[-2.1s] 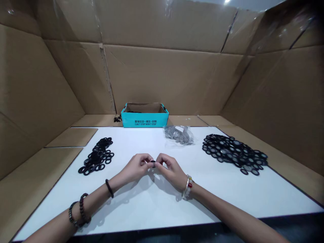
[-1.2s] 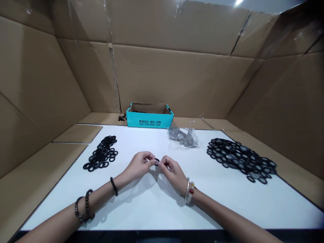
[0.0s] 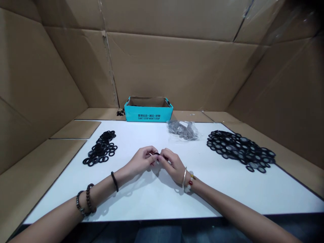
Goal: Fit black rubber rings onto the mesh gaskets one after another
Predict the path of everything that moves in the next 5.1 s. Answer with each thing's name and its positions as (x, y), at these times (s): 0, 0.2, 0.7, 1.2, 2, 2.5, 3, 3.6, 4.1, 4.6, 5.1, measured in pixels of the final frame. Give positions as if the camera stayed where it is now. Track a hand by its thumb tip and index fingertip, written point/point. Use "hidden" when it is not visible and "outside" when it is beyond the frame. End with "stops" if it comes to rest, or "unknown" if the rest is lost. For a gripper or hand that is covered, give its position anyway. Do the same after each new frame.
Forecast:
black rubber ring with mesh gasket: (156, 155) (158, 157) (158, 158) (161, 158) (160, 158) (159, 157) (157, 156) (183, 132) (225, 136) (231, 138) (243, 127)
black rubber ring: hidden hidden hidden hidden hidden hidden hidden hidden hidden (107, 131) (107, 120)
left hand: (162, 157)/(158, 158) (164, 159)/(159, 160) (162, 159)/(159, 161) (162, 158)/(161, 162) (163, 158)/(160, 162) (162, 157)/(160, 159) (160, 155)/(160, 157) (135, 130)/(132, 134) (111, 132)/(108, 131) (111, 130)/(107, 129) (106, 120)/(107, 121)
right hand: (159, 157)/(163, 165) (160, 159)/(166, 167) (159, 159)/(162, 161) (160, 163)/(162, 156) (159, 163)/(161, 154) (160, 161)/(159, 151) (159, 161)/(156, 151) (183, 133)/(179, 129) (223, 138)/(224, 136) (230, 136)/(231, 134) (242, 128)/(245, 125)

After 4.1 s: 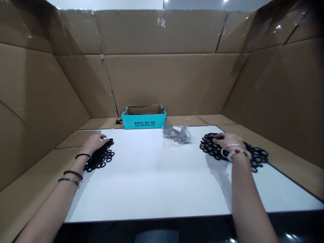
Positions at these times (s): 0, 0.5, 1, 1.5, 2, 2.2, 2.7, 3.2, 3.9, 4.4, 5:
black rubber ring with mesh gasket: (215, 138) (221, 139) (229, 128) (219, 130) hidden hidden hidden hidden hidden hidden hidden
black rubber ring: hidden (106, 138) (105, 128) (105, 128) (111, 129) (117, 131) (141, 145) (143, 148) (144, 152) (147, 155) (146, 152)
round metal mesh gasket: hidden hidden hidden hidden hidden hidden hidden (175, 139) (157, 146) (148, 155) (147, 152)
left hand: (110, 140)/(107, 139) (109, 138)/(106, 137) (105, 129)/(105, 129) (103, 128)/(105, 129) (109, 130)/(111, 129) (116, 133)/(117, 131) (139, 147)/(141, 146) (142, 150)/(144, 150) (145, 152)/(144, 154) (147, 154)/(146, 156) (148, 156)/(146, 156)
right hand: (213, 140)/(215, 138) (220, 138)/(221, 136) (228, 130)/(231, 127) (219, 128)/(228, 125) (179, 139)/(178, 141) (179, 139)/(176, 141) (180, 139)/(177, 140) (179, 137)/(177, 141) (157, 146)/(157, 147) (147, 155)/(151, 155) (148, 152)/(149, 156)

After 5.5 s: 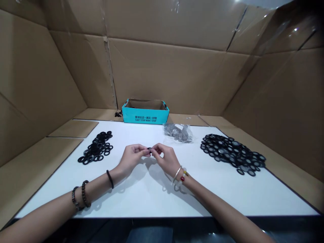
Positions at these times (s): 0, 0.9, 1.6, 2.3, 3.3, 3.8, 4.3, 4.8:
left hand: (150, 150)/(149, 151) (149, 156)/(151, 155) (154, 151)/(151, 154) (149, 153)/(149, 158) (155, 156)/(151, 156) (154, 154)/(151, 156) (153, 156)/(153, 155) (155, 157)/(154, 158)
right hand: (151, 149)/(151, 153) (152, 156)/(153, 160) (149, 155)/(156, 158) (153, 154)/(155, 161) (152, 158)/(159, 166) (153, 157)/(159, 164) (158, 152)/(156, 159) (154, 155)/(157, 162)

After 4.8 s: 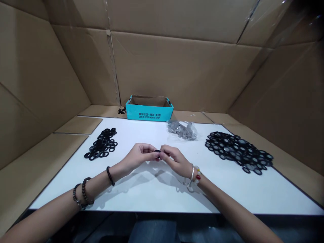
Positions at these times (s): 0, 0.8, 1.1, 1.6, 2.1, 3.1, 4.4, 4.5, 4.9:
left hand: (161, 155)/(160, 156) (159, 161)/(155, 161) (158, 158)/(154, 160) (161, 159)/(158, 160) (158, 155)/(157, 158) (157, 152)/(157, 157) stops
right hand: (160, 154)/(162, 161) (159, 157)/(164, 164) (162, 157)/(161, 164) (160, 159)/(161, 166) (160, 155)/(161, 159) (159, 157)/(156, 151) (159, 153)/(160, 157) stops

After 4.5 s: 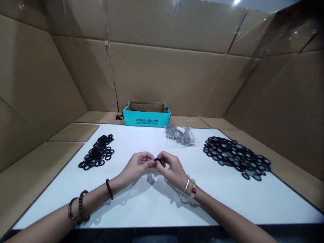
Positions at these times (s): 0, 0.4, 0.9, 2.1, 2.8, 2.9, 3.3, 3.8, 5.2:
black rubber ring: (157, 161) (157, 160) (158, 161) (156, 162) (156, 165) (155, 165) (156, 163) (225, 143) hidden
round metal mesh gasket: (157, 161) (157, 161) (158, 161) (156, 162) (156, 165) (155, 165) (156, 163) (225, 143) hidden
left hand: (158, 162)/(156, 162) (154, 162)/(155, 163) (156, 162)/(154, 163) (160, 163)/(155, 166) (159, 163)/(157, 168) (159, 164)/(157, 168) (160, 164)/(158, 167) (107, 135)/(106, 135) (140, 146)/(141, 144)
right hand: (158, 162)/(159, 165) (158, 162)/(159, 164) (155, 162)/(160, 164) (159, 168)/(154, 156) (157, 167)/(155, 162) (156, 166)/(157, 162) (153, 166)/(155, 162) (226, 142)/(226, 141) (179, 139)/(178, 141)

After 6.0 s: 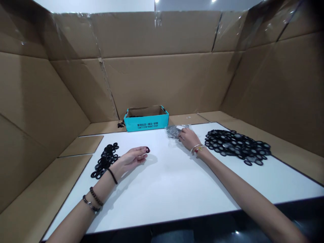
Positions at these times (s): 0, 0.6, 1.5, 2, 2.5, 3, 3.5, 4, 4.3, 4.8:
black rubber ring: (147, 150) (151, 154) (156, 155) (157, 157) (158, 158) (159, 157) (159, 157) (161, 160) (161, 157) (159, 158)
round metal mesh gasket: (179, 136) (161, 153) (157, 155) (157, 157) (158, 158) (159, 157) (159, 157) (161, 160) (161, 157) (159, 159)
left hand: (146, 151)/(147, 149) (150, 154)/(151, 153) (158, 158)/(155, 157) (160, 159)/(157, 158) (159, 158)/(157, 159) (158, 158)/(158, 159) (157, 159)/(157, 159) (161, 161)/(159, 160) (161, 157)/(161, 160) (163, 157)/(160, 161)
right hand: (180, 137)/(179, 138) (162, 153)/(162, 153) (156, 156)/(159, 157) (157, 156)/(159, 157) (158, 158)/(160, 161) (160, 157)/(160, 160) (160, 158)/(161, 161) (161, 162)/(164, 164) (161, 159)/(165, 160) (159, 158)/(163, 162)

